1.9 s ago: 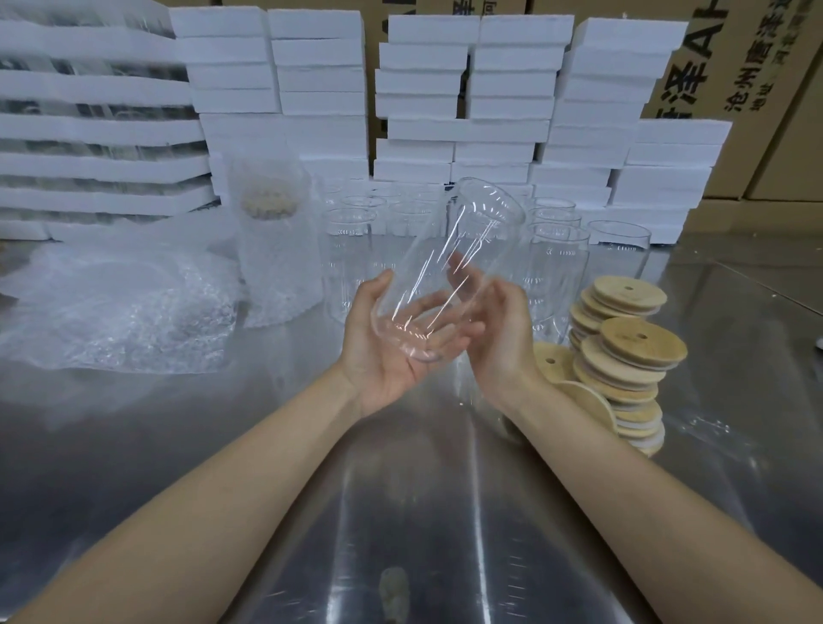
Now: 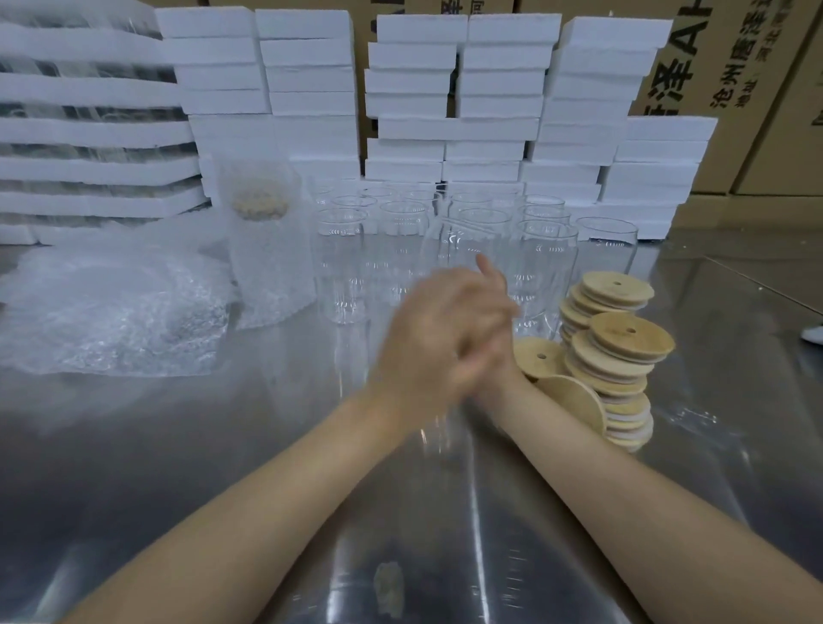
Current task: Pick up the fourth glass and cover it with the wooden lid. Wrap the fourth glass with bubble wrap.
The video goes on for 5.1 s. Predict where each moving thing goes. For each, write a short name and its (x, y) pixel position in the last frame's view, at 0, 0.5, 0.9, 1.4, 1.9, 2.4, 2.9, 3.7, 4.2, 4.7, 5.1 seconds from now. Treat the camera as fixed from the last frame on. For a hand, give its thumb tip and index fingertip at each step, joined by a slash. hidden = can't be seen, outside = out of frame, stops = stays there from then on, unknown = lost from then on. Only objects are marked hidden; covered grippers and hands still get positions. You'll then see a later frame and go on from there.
clear drinking glass: hidden hidden hidden (406, 325) (413, 323) (415, 319) (416, 320) (445, 306) (445, 306) (454, 301) (466, 297)
round wooden lid: (574, 403) (524, 333) (477, 269) (390, 248) (421, 249) (418, 247) (419, 248) (454, 240) (454, 241) (467, 236) (483, 232)
bubble wrap bag: (141, 316) (141, 316) (141, 316) (141, 316) (141, 316) (141, 316) (143, 363) (344, 407) (329, 358) (327, 282) (342, 306)

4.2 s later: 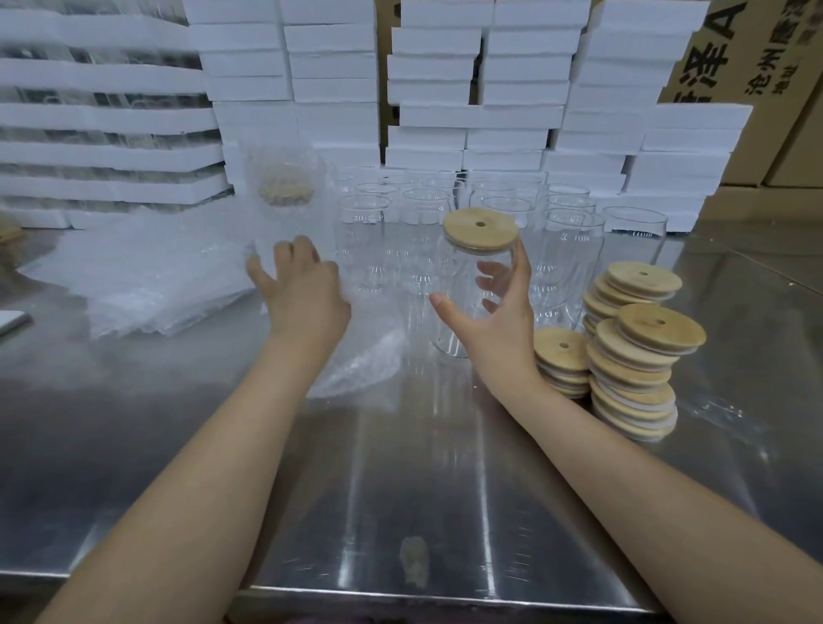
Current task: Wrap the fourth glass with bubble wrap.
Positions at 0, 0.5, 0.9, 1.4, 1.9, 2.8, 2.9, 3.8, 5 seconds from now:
clear drinking glass: (468, 293) (478, 289) (490, 284) (503, 260) (490, 268) (491, 274) (485, 275) (463, 266) (404, 269)
round wooden lid: (480, 228) (494, 223) (510, 219) (578, 213) (565, 217) (570, 224) (562, 226) (538, 242) (420, 248)
bubble wrap bag: (354, 341) (354, 266) (369, 291) (381, 301) (389, 300) (402, 290) (395, 276) (441, 266) (436, 261)
left hand: (328, 298)/(323, 287) (412, 337)/(373, 316) (389, 379)/(376, 360) (420, 365)/(419, 333) (427, 368)/(431, 324) (458, 315)/(443, 264) (447, 347)/(438, 255) (463, 348)/(419, 207) (445, 299)/(392, 196)
right hand: (430, 294)/(511, 234) (437, 288)/(519, 231) (447, 278)/(530, 232) (483, 257)/(560, 237) (475, 261)/(544, 239) (480, 257)/(542, 249) (479, 260)/(530, 247) (472, 259)/(544, 232) (511, 236)/(509, 244)

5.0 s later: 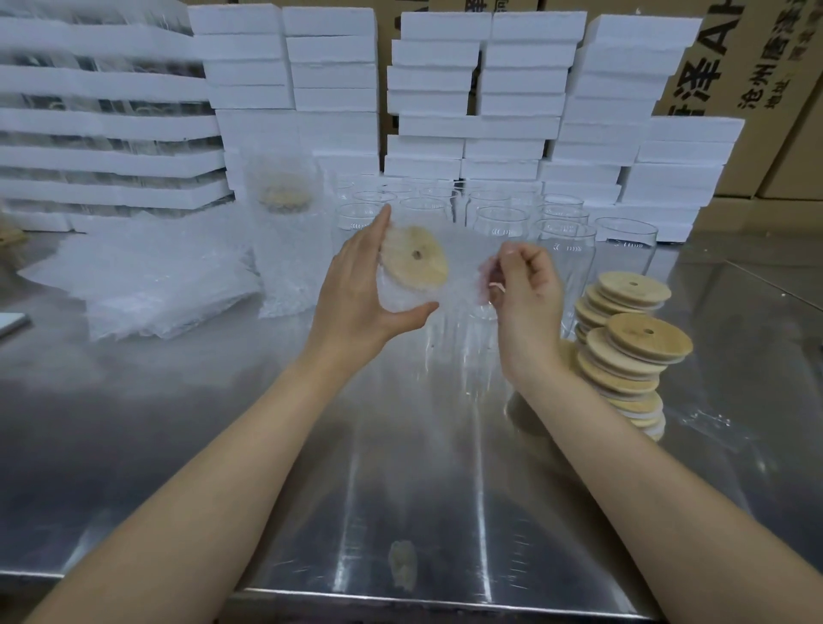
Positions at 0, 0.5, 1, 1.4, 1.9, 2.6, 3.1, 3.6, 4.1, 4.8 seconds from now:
clear drinking glass: (399, 277) (408, 301) (425, 318) (471, 292) (466, 300) (450, 314) (449, 314) (411, 298) (418, 297) (298, 274)
round wooden lid: (414, 256) (412, 235) (436, 252) (510, 227) (488, 228) (463, 243) (460, 246) (409, 225) (424, 226) (294, 211)
bubble wrap bag: (427, 270) (408, 276) (425, 296) (474, 261) (468, 274) (449, 288) (440, 286) (425, 273) (437, 268) (297, 248)
left hand: (438, 306)/(388, 205) (425, 256)/(397, 214) (392, 225)/(438, 249) (401, 275)/(437, 318) (420, 327)/(430, 339) (443, 321)/(426, 270) (405, 377)/(411, 275) (436, 310)/(411, 256) (441, 314)/(421, 257) (338, 263)/(248, 232)
right hand: (503, 246)/(501, 253) (437, 280)/(443, 246) (408, 312)/(455, 237) (467, 243)/(487, 215) (458, 266)/(485, 235) (467, 258)/(467, 229) (446, 273)/(458, 248) (493, 247)/(466, 252) (451, 319)/(456, 343) (436, 329)/(433, 320)

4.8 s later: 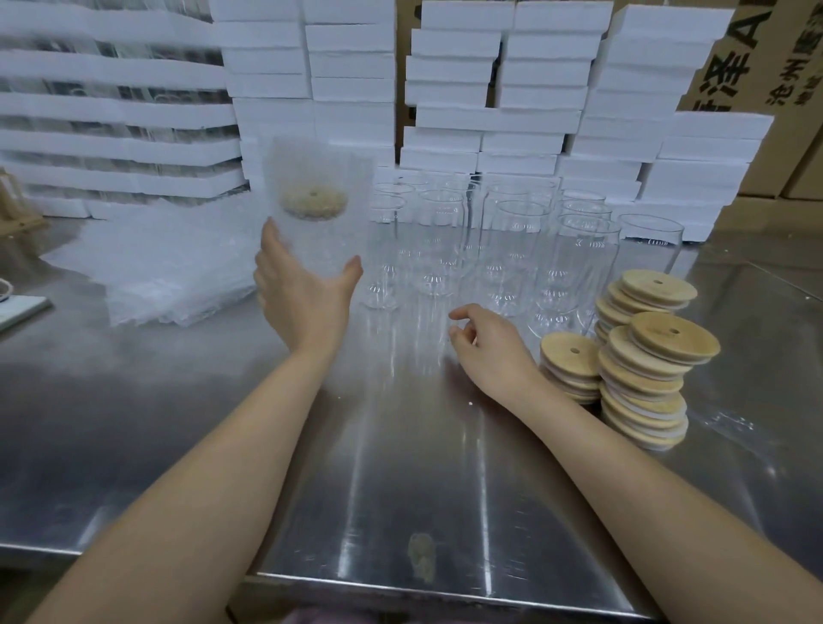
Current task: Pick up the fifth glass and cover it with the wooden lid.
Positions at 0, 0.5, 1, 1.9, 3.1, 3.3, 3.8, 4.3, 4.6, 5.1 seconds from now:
clear drinking glass: (316, 264) (273, 274) stops
round wooden lid: (314, 201) (262, 208) stops
bubble wrap bag: (316, 238) (274, 248) stops
clear drinking glass: (381, 253) (381, 253) (381, 253) (385, 249) (453, 264) (452, 265) (456, 270) (462, 274) (478, 296) (414, 231)
left hand: (357, 254)/(268, 221) (309, 256)/(214, 236) (431, 297)/(419, 235) (406, 282)/(354, 261) (413, 269)/(414, 254) (469, 272)/(420, 248) (440, 271)/(451, 272) (477, 324)/(448, 269) (488, 331)/(451, 234) (414, 228)/(415, 237)
right hand: (452, 323)/(449, 314) (454, 333)/(445, 315) (455, 333)/(444, 317) (456, 334)/(444, 315) (442, 303)/(484, 250) (437, 313)/(488, 241) (456, 282)/(432, 292) (436, 331)/(466, 265) (449, 300)/(477, 253) (460, 307)/(468, 224)

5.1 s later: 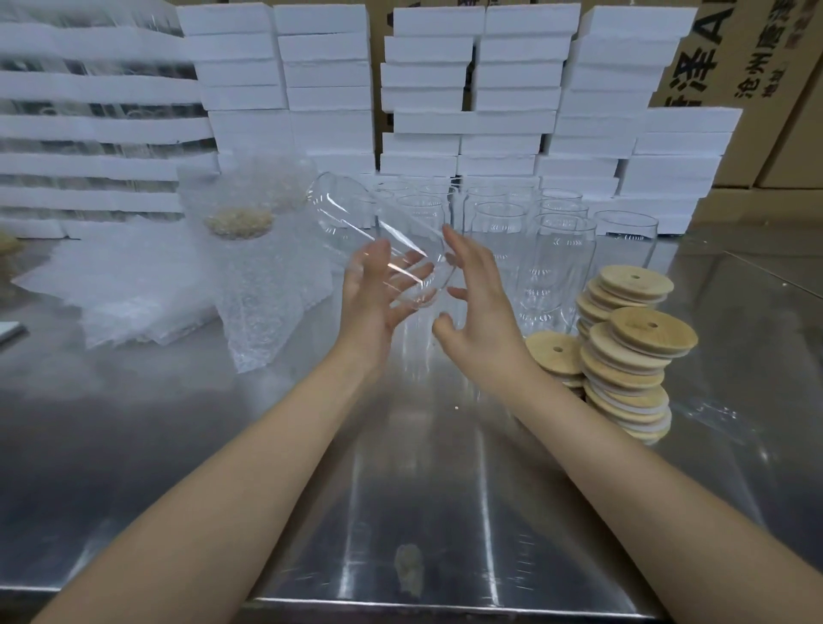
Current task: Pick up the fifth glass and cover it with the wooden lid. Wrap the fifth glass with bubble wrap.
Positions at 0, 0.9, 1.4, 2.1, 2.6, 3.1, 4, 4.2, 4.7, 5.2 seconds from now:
clear drinking glass: (382, 239) (406, 261) (418, 283) (398, 282) (416, 288) (457, 310) (447, 309) (430, 310) (427, 310) (421, 309)
round wooden lid: (556, 351) hidden hidden (466, 297) (493, 244) (461, 236) (451, 240) (433, 240) (427, 241) (421, 240)
stack of bubble wrap bags: (127, 282) (127, 282) (127, 282) (127, 282) (127, 282) (127, 282) (127, 282) (127, 282) (127, 282) (108, 271)
left hand: (390, 235)/(394, 243) (416, 248)/(387, 257) (448, 307)/(392, 259) (426, 297)/(368, 262) (442, 305)/(389, 262) (486, 330)/(441, 271) (324, 225)/(349, 204) (137, 237)/(143, 199) (207, 313)/(168, 304) (153, 306)/(154, 285)
right hand: (442, 312)/(444, 229) (525, 344)/(515, 336) (511, 311)/(489, 285) (464, 280)/(455, 284) (495, 257)/(493, 229) (465, 265)/(455, 231) (428, 310)/(480, 232) (410, 313)/(473, 231) (407, 313)/(464, 232) (402, 314)/(460, 231)

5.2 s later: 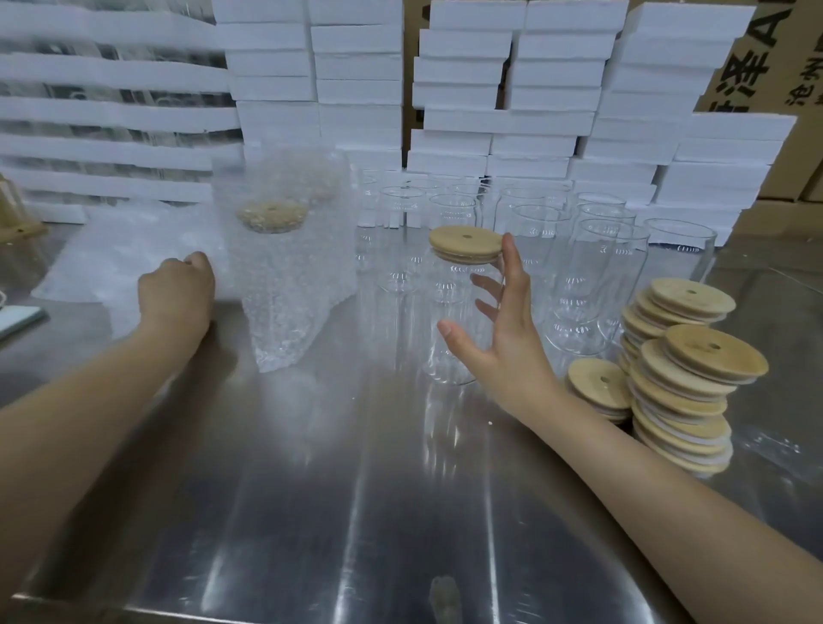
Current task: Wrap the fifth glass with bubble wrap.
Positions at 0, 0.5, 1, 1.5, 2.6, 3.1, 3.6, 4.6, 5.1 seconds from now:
clear drinking glass: (282, 286) (282, 286) (282, 286) (282, 286) (272, 250) (245, 244) (230, 242) (232, 224) (232, 224)
round wooden lid: (273, 214) (273, 214) (273, 214) (273, 214) (267, 209) (237, 189) (223, 188) stops
bubble wrap bag: (282, 260) (282, 260) (282, 260) (282, 260) (273, 238) (244, 223) (228, 219) (230, 207) (230, 207)
clear drinking glass: (459, 316) (460, 317) (462, 316) (504, 293) (502, 298) (492, 296) (489, 295) (493, 311) (491, 309)
round wooden lid: (465, 242) (467, 242) (467, 241) (510, 235) (508, 235) (499, 233) (495, 233) (502, 238) (501, 237)
stack of bubble wrap bags: (132, 260) (78, 351) (213, 503) (386, 386) (351, 374) (351, 374) (351, 374) (239, 353) (227, 343)
left hand: (174, 298)/(176, 276) (175, 377)/(167, 362) outside/(255, 574) (371, 495)/(378, 432) (318, 214)/(184, 153) (277, 208)/(216, 187) (268, 206)/(202, 181) (365, 409)/(365, 326) (294, 308)/(313, 299)
right hand: (437, 321)/(508, 234) (437, 320)/(513, 234) (438, 322)/(510, 235) (467, 304)/(551, 227) (474, 304)/(549, 231) (469, 308)/(539, 231) (463, 308)/(536, 230) (469, 311)/(549, 229) (466, 309)/(545, 231)

